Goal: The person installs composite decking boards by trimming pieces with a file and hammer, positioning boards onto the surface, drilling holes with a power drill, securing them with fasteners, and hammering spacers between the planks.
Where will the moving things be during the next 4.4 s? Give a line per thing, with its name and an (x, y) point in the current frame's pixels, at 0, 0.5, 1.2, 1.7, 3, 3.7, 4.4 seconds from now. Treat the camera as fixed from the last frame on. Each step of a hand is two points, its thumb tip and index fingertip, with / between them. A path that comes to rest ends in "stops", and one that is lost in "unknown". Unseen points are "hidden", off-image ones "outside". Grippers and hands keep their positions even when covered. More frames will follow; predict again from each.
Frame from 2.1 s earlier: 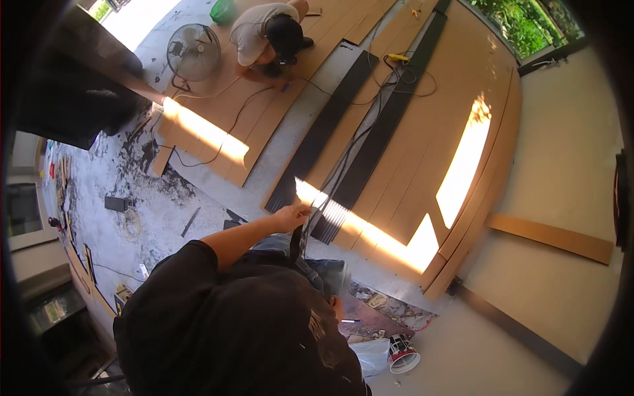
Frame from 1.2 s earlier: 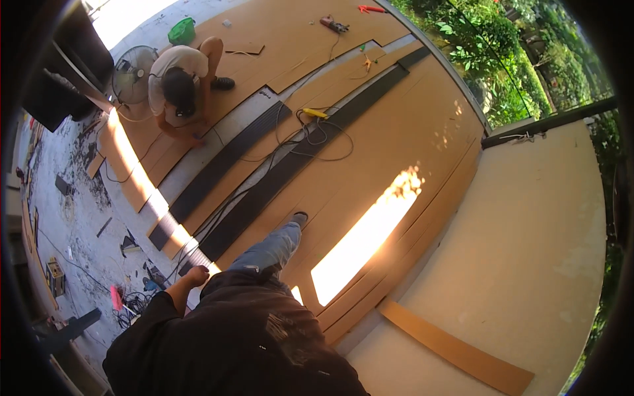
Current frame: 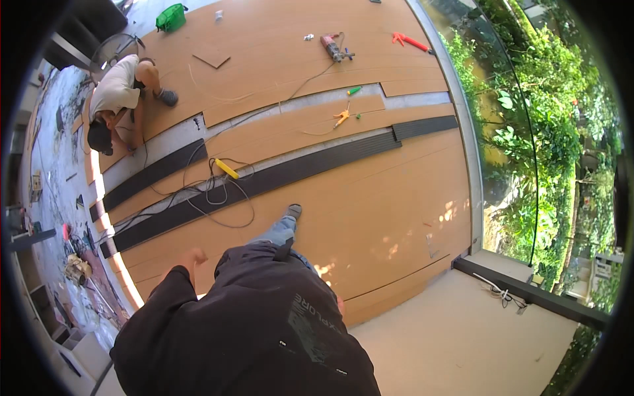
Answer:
red and black corded hammer drill: (333, 49) (333, 49) (333, 49) (333, 49) (329, 52) (323, 49) (350, 33)
left hand: (206, 257)/(206, 254) (284, 157)/(280, 156) (327, 18)/(323, 19) (390, 100)/(391, 103) (361, 110)/(365, 119) (357, 73)/(358, 74) (370, 37)/(372, 40)
right hand: (333, 293)/(327, 291) (410, 189)/(405, 189) (425, 49)/(422, 52) (384, 16)/(384, 18) (330, 35)/(325, 37) (325, 36)/(328, 35) (352, 15)/(353, 20)

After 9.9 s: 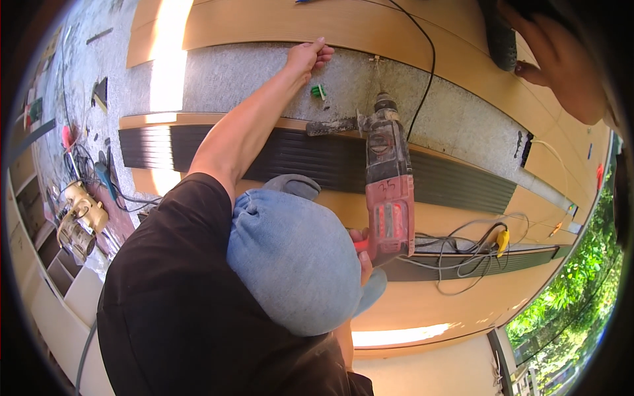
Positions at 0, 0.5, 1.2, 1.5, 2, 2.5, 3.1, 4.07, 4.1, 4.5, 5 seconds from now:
red and black corded hammer drill: (388, 180) (385, 177) (386, 176) (384, 174) (380, 173) (379, 179) (412, 230) (433, 228) (433, 230) (427, 226) (425, 225)
left hand: (321, 38)/(325, 47) (323, 40)/(327, 47) (322, 41)/(325, 52) (323, 38)/(327, 47) (327, 43)/(332, 52) (327, 44)/(331, 54) (331, 42)/(333, 50) (332, 42)/(334, 51) (334, 43)/(335, 53) (325, 40)/(327, 48) (319, 38)/(321, 46)
right hand: (365, 253)/(366, 230) (358, 246)/(357, 225) (356, 251)/(355, 227) (359, 241)/(355, 218) (349, 246)/(350, 221) (341, 260)/(342, 235) (381, 321)/(384, 288) (408, 290)/(408, 268) (408, 290)/(407, 268) (398, 283)/(399, 263) (398, 282)/(398, 261)

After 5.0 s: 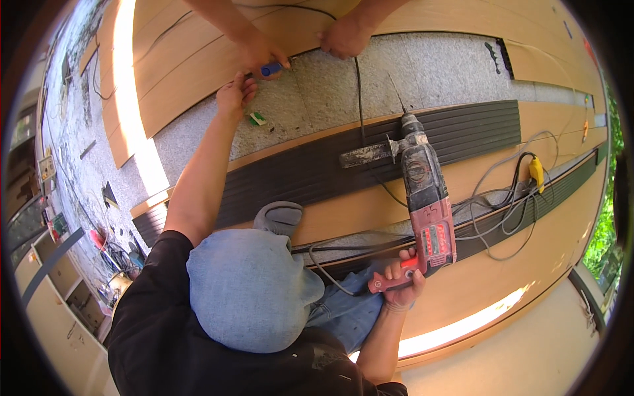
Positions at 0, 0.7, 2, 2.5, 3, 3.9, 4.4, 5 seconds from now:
red and black corded hammer drill: (427, 196) (427, 196) (433, 195) (434, 195) (434, 196) (434, 195) (436, 196) (486, 211)
left hand: (241, 73)/(248, 78) (241, 73)/(247, 78) (285, 69)/(282, 73) (288, 73)/(295, 57) (292, 85)/(306, 71) (210, 95)/(217, 91) (210, 102)/(214, 93) (309, 135)/(318, 130)
right hand: (419, 272)/(412, 249) (421, 272)/(413, 249) (439, 273)/(422, 253) (440, 273)/(426, 252) (438, 273)/(425, 254) (435, 272)/(424, 254) (436, 275)/(426, 256) (452, 377)/(470, 319)

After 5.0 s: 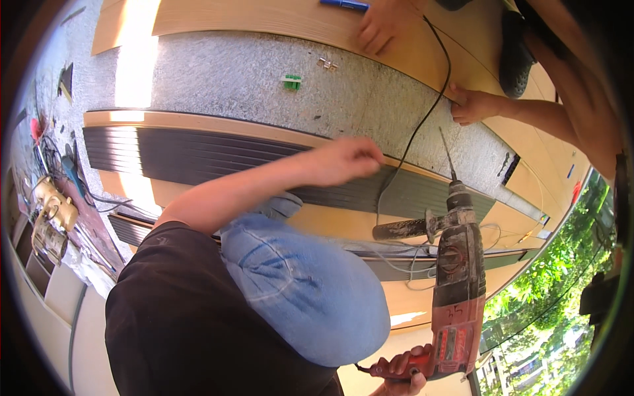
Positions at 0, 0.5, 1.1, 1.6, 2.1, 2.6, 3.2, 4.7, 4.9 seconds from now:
red and black corded hammer drill: (459, 287) (439, 243) (434, 238) (429, 240) (440, 226) (497, 186) (478, 117) (516, 84) (516, 84)
left hand: (371, 164)/(374, 159) (400, 212)/(404, 182) (393, 208)/(397, 179) (388, 211)/(394, 178) (401, 184)/(405, 162) (427, 149)/(423, 131) (347, 105)/(350, 101) (259, 1)/(256, 4) outside
right hand: (418, 376)/(426, 343) (413, 361)/(410, 331) (412, 351)/(408, 321) (408, 350)/(406, 319) (422, 342)/(435, 305) (540, 315)/(525, 278) (572, 320)/(580, 258) (363, 282)/(370, 279) (361, 282)/(369, 279)

